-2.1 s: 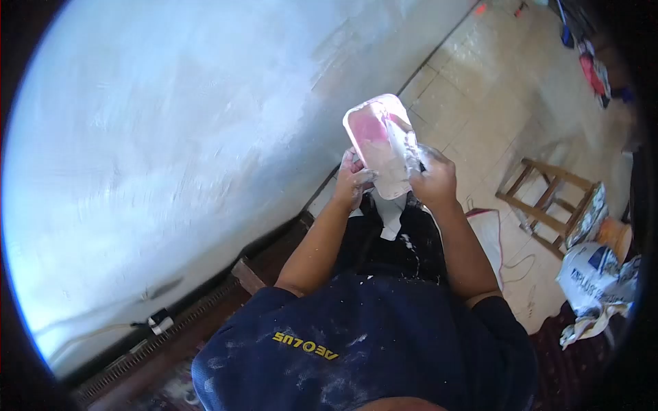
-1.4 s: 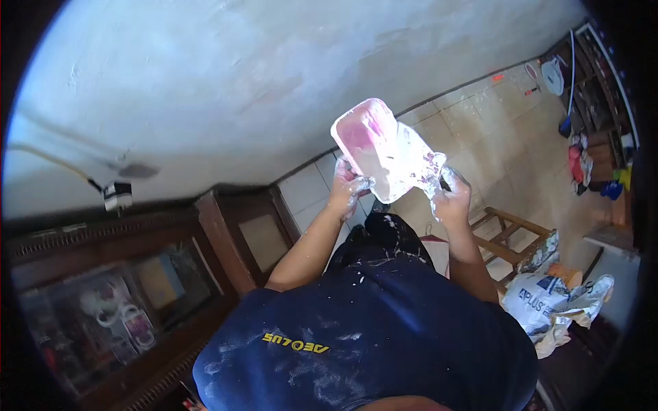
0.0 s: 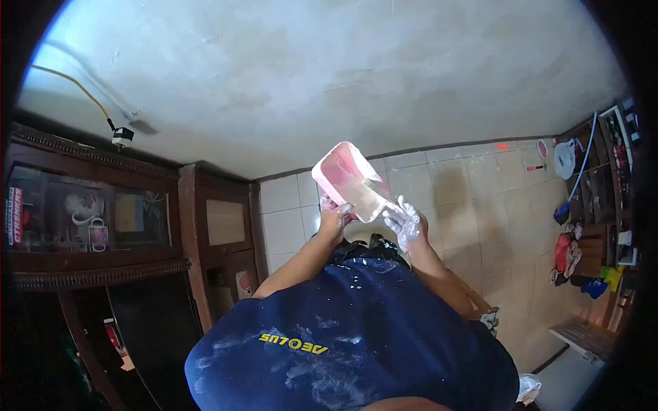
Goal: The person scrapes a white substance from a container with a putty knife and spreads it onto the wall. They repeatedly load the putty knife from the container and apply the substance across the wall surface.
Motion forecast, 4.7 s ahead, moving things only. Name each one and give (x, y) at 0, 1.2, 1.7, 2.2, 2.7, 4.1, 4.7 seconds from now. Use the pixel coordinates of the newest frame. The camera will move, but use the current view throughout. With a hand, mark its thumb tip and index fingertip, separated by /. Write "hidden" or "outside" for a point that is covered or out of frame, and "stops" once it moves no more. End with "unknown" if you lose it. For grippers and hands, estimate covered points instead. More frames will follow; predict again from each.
pink plastic container: (351, 182) (314, 156) (290, 160) (289, 176) stops
wide putty knife coated in white plaster: (380, 195) (350, 154) (343, 148) (342, 124) (344, 119) (355, 110) (352, 106)
left hand: (350, 205)/(341, 190) (305, 171)/(303, 163) (278, 169)/(283, 161) (278, 185)/(284, 177) (280, 188)/(287, 180) (283, 184)/(290, 177) (284, 182)/(290, 177)
right hand: (406, 201)/(395, 200) (354, 164)/(345, 156) (344, 158)/(343, 152) (342, 135)/(343, 131) (342, 127)/(342, 125) (353, 122)/(353, 116) (353, 119)/(353, 115)

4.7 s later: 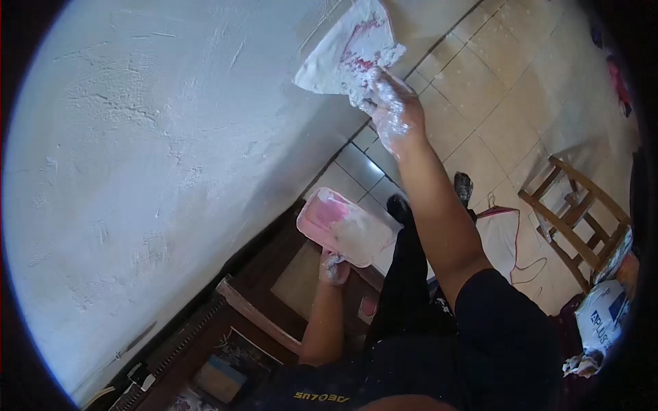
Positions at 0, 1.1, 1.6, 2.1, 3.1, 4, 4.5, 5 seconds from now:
pink plastic container: (344, 227) (342, 230) (340, 241) (335, 243) (336, 236) (345, 210) (365, 213) (368, 210)
wide putty knife coated in white plaster: (350, 53) (387, 117) (356, 141) (350, 121) (323, 114) (356, 220) (366, 211) (366, 214)
left hand: (342, 256)/(340, 228) (339, 259)/(338, 231) (336, 270)/(336, 243) (329, 270)/(331, 245) (332, 264)/(334, 240) (343, 241)/(339, 210) (356, 243)/(352, 207) (360, 242)/(355, 204)
right hand: (378, 80)/(367, 70) (410, 133)/(399, 127) (367, 155)/(370, 148) (362, 133)/(361, 128) (337, 131)/(332, 122) (366, 236)/(368, 217) (375, 226)/(375, 212) (379, 226)/(378, 211)

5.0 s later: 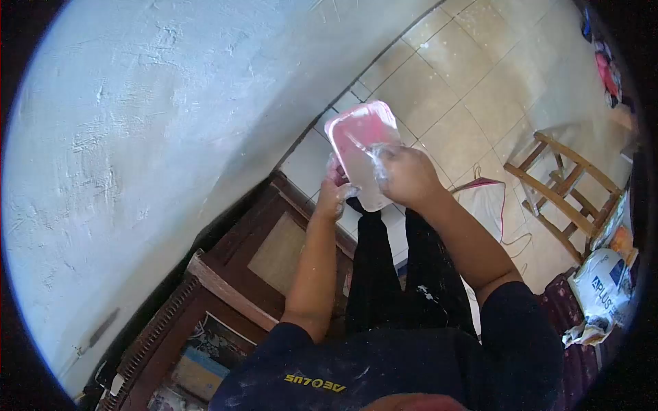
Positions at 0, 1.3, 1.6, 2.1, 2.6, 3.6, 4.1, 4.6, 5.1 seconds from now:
pink plastic container: (365, 153) (347, 158) (345, 161) (348, 162) (338, 154) (318, 146) (314, 163) (304, 191) (309, 197)
wide putty knife coated in white plaster: (367, 152) (372, 153) (371, 154) (362, 173) (370, 170) (364, 174) (339, 105) (342, 89) (340, 96)
left hand: (358, 190)/(349, 149) (349, 194)/(337, 160) (351, 197)/(334, 162) (351, 197)/(333, 163) (343, 187)/(320, 157) (324, 177)/(312, 156) (310, 189)/(305, 168) (293, 212)/(295, 196) (296, 215)/(300, 199)
right hand: (383, 166)/(381, 149) (382, 179)/(382, 164) (378, 178)/(382, 171) (368, 191)/(367, 175) (394, 198)/(393, 188) (387, 177)/(390, 160) (366, 114)/(354, 96) (356, 104)/(349, 95) (358, 109)/(352, 103)

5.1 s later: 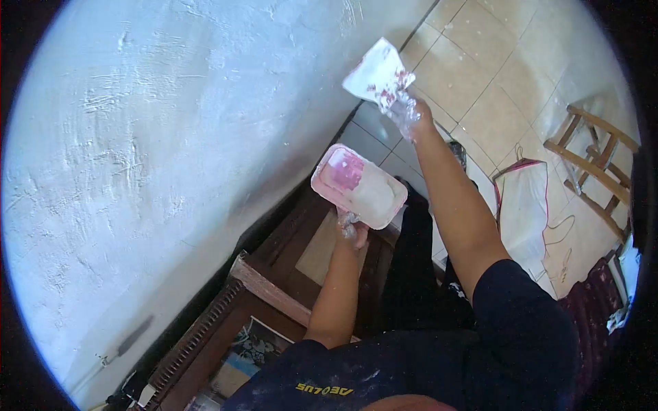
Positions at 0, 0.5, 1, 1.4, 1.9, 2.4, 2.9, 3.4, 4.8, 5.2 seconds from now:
pink plastic container: (359, 186) (362, 186) (361, 187) (360, 185) (359, 186) (361, 186) (363, 187) (371, 191) (383, 178) (376, 179)
wide putty knife coated in white plaster: (379, 76) (383, 84) (385, 92) (351, 55) (342, 37) (349, 34) (331, 61) (349, 49) (368, 30) (364, 38)
left hand: (347, 206)/(349, 189) (354, 213)/(352, 190) (347, 206)/(349, 191) (354, 209)/(348, 191) (355, 213)/(348, 187) (359, 213)/(349, 187) (361, 217)/(351, 190) (365, 217)/(358, 196) (378, 203)/(368, 181) (372, 205)/(363, 182)
right hand: (400, 87)/(393, 82) (399, 95)/(395, 88) (401, 93)/(395, 89) (366, 66)/(360, 61) (368, 49)/(354, 44) (373, 48)/(362, 44) (361, 76)/(349, 67) (382, 62)/(368, 53) (389, 45)/(383, 46) (394, 52)/(376, 47)

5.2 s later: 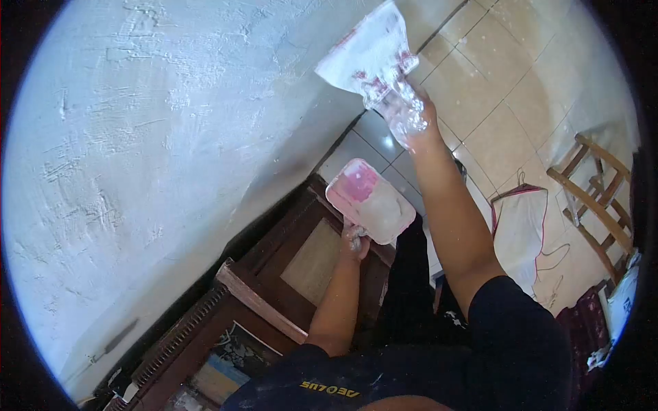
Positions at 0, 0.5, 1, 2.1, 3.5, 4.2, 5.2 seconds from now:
wide putty knife coated in white plaster: (370, 55) (372, 88) (376, 92) (394, 104) (386, 65) (389, 24) outside
right hand: (402, 75)/(383, 66) (404, 101)/(380, 93) (404, 106)/(389, 100) (409, 116)/(403, 115) (415, 85)/(396, 73) (426, 40)/(402, 32) (411, 2)/(401, 3)

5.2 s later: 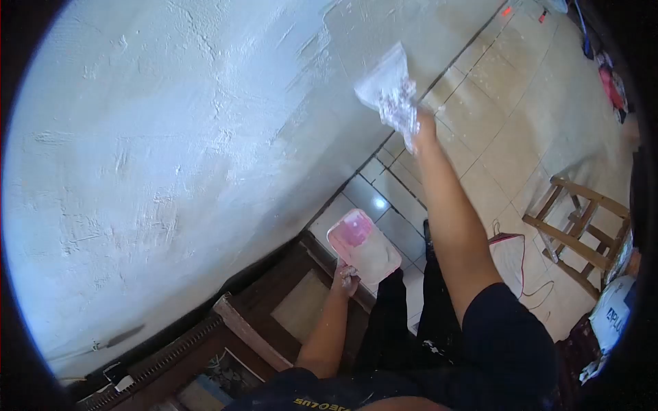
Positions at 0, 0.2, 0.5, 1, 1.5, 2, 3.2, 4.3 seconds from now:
wide putty knife coated in white plaster: (388, 84) (391, 158) (412, 14) (380, 111) (391, 143) (394, 62) (402, 86) (384, 166)
right hand: (404, 97)/(397, 96) (411, 165)/(403, 162) (447, 41)/(428, 29) (406, 124)/(397, 119) (409, 147)/(404, 146) (408, 77)/(397, 76) (427, 107)/(411, 91) (398, 171)/(394, 168)

